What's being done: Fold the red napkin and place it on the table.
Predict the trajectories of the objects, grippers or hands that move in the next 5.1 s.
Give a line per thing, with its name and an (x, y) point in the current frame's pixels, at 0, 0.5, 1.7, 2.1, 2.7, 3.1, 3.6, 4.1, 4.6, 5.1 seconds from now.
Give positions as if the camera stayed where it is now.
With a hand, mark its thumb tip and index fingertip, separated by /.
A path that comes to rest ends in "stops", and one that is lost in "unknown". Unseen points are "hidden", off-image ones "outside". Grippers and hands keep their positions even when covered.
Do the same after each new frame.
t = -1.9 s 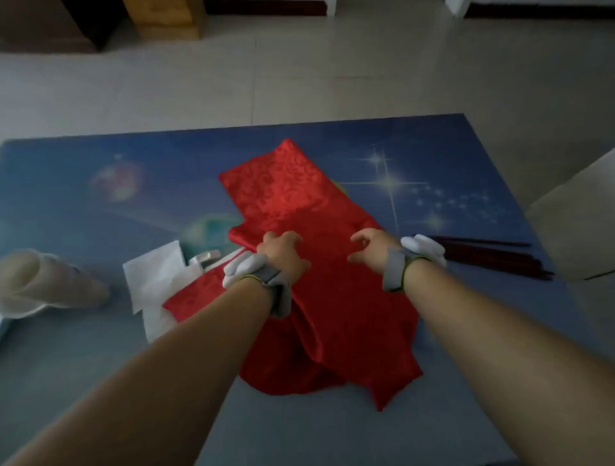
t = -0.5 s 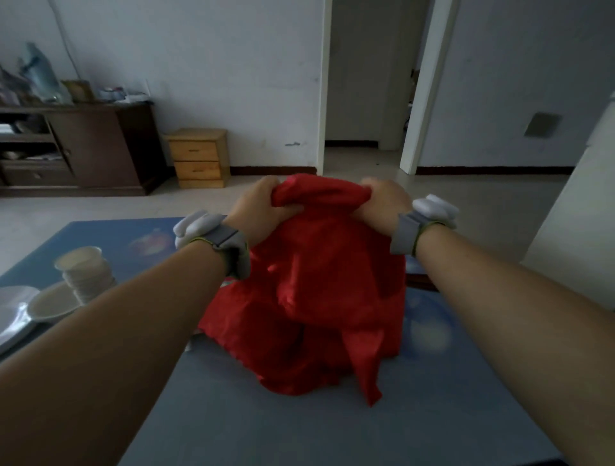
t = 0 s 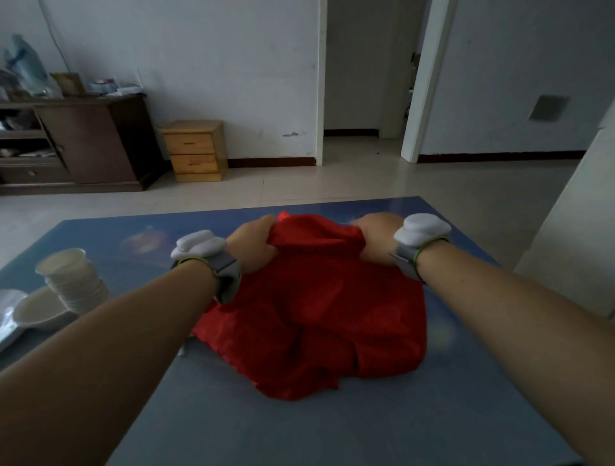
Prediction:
red cloth napkin: (332, 279) (340, 302) (314, 308) (316, 328) (325, 345) (327, 340) (322, 343) (332, 337) (327, 338) (309, 334)
left hand: (275, 243)/(276, 231) (275, 270)/(287, 256) (273, 346)/(279, 336) (275, 395)/(274, 387) (295, 303)/(281, 303) (271, 285)/(275, 274) (280, 286)/(283, 275) (290, 275)/(286, 264) (293, 276)/(291, 266) (291, 272)/(295, 256)
right hand: (358, 241)/(358, 239) (369, 284)/(362, 273) (362, 355)/(360, 336) (366, 397)/(359, 386) (376, 318)/(370, 300) (352, 304)/(367, 308) (343, 327)/(345, 301) (359, 273)/(357, 269) (362, 277)/(353, 270) (301, 276)/(299, 269)

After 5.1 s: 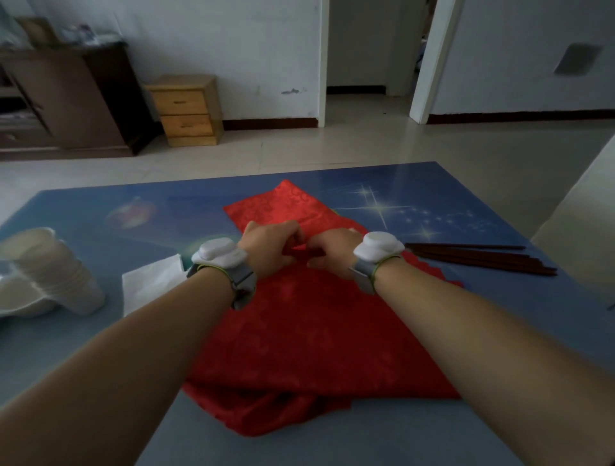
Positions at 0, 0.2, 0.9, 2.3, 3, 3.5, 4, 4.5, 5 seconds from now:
red cloth napkin: (317, 327) (313, 329) (290, 350) (293, 339) (280, 342) (287, 346) (371, 331) (425, 321) (422, 333)
left hand: (296, 255)/(299, 236) (253, 263)/(247, 251) (253, 260)/(267, 255) (248, 223)/(256, 222) (233, 227)/(234, 216) (257, 254)/(243, 234) (309, 278)/(314, 282) (376, 305)/(367, 295) (365, 311)/(343, 311)
right hand: (307, 259)/(305, 250) (316, 253)/(310, 245) (260, 261)/(267, 250) (251, 211)/(259, 202) (245, 207)/(244, 235) (257, 226)/(259, 222) (352, 196)/(347, 196) (454, 234)/(451, 231) (444, 308)/(443, 303)

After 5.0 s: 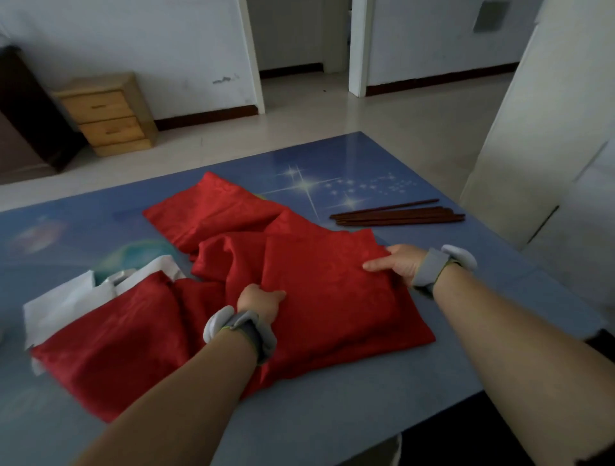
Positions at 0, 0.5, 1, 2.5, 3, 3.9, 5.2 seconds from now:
red cloth napkin: (332, 298) (342, 310) (341, 308) (365, 229) (333, 295) stops
red cloth napkin: (234, 259) (234, 259) (234, 259) (261, 271) (252, 269) (229, 217) (217, 306)
left hand: (285, 289)/(268, 293) (281, 286)/(276, 302) (283, 290)/(280, 302) (298, 303)/(295, 271) (267, 244)/(279, 236) (152, 155)/(166, 165) (186, 196)/(170, 171)
right hand: (357, 270)/(359, 266) (373, 266)/(385, 277) (382, 285)/(402, 284) (391, 250)/(409, 250) (292, 249)/(287, 241) (203, 171)/(234, 127) (248, 186)/(257, 181)

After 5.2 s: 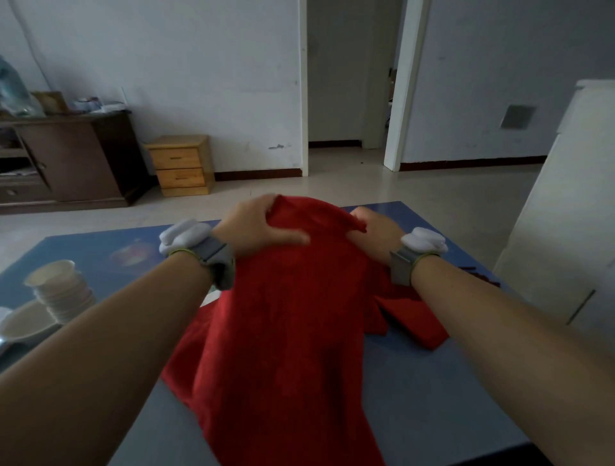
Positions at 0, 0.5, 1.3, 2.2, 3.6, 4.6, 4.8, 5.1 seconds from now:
red cloth napkin: (293, 322) (302, 340) (299, 252) (319, 328) (315, 319) (285, 328) (278, 331) (274, 332)
left hand: (307, 232)/(293, 215) (250, 254)/(248, 258) (249, 258)/(246, 251) (261, 312)/(257, 290) (234, 309)/(222, 295) (219, 293)/(211, 297) (223, 291)/(219, 292) (221, 289)/(214, 287)
right hand: (338, 232)/(343, 229) (357, 267)/(356, 274) (349, 257)/(349, 252) (371, 288)/(367, 286) (283, 320)/(281, 315) (282, 292)/(273, 284) (281, 292)/(270, 279) (275, 285)/(273, 281)

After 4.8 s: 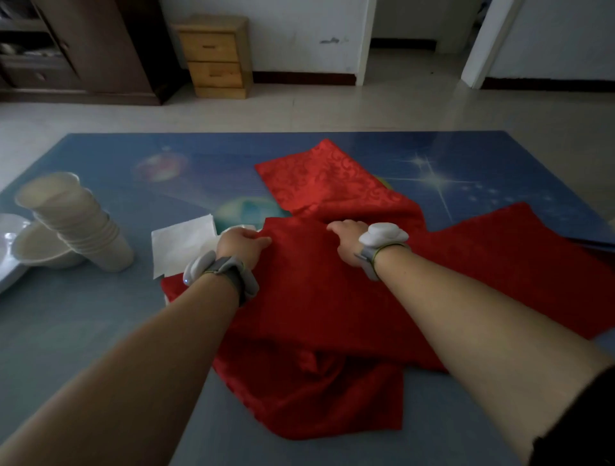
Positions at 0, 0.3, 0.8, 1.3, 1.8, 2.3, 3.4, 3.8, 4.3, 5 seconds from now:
red cloth napkin: (336, 293) (329, 290) (331, 286) (325, 281) (419, 314) (548, 317) (509, 318) (582, 253) (544, 283) outside
red cloth napkin: (303, 384) (303, 384) (303, 384) (303, 384) (303, 384) (303, 384) (303, 384) (303, 384) (297, 332) (451, 406)
left hand: (271, 235)/(266, 234) (269, 232)/(259, 227) (269, 234)/(266, 236) (271, 235)/(272, 242) (357, 215)/(366, 220) (422, 266)/(429, 273) (407, 285)/(399, 286) (467, 234)/(456, 230) (394, 315)/(370, 292) (431, 220)/(438, 205)
right hand: (344, 244)/(328, 224) (337, 234)/(333, 227) (344, 217)/(337, 216) (337, 218)/(341, 205) (347, 203)/(344, 209) (523, 229)/(519, 236) (503, 281)/(524, 268) (590, 215)/(614, 189) (528, 258)/(525, 241) (409, 256)/(405, 255)

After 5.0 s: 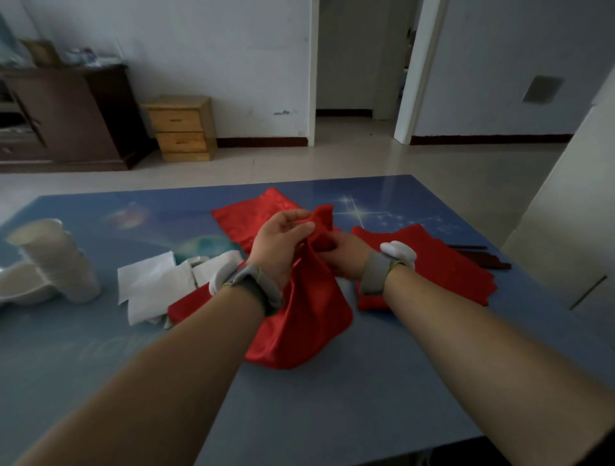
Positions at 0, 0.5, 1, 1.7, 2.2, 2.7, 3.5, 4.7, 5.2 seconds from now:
red cloth napkin: (293, 303) (292, 274) (291, 275) (291, 263) (293, 264) (271, 144) (293, 273) (283, 270) (283, 284)
left hand: (311, 225)/(309, 213) (286, 190)/(300, 171) (293, 169)/(294, 178) (273, 190)/(266, 179) (231, 214)/(230, 215) (262, 186)/(269, 157) (280, 330)/(263, 278) (267, 258)/(257, 249) (261, 285)/(244, 267)
right hand: (308, 252)/(305, 252) (329, 153)/(315, 147) (310, 215)/(309, 206) (321, 215)/(326, 199) (335, 245)/(334, 230) (343, 177)/(332, 139) (325, 287)/(322, 272) (299, 228)/(303, 222) (354, 268)/(350, 264)

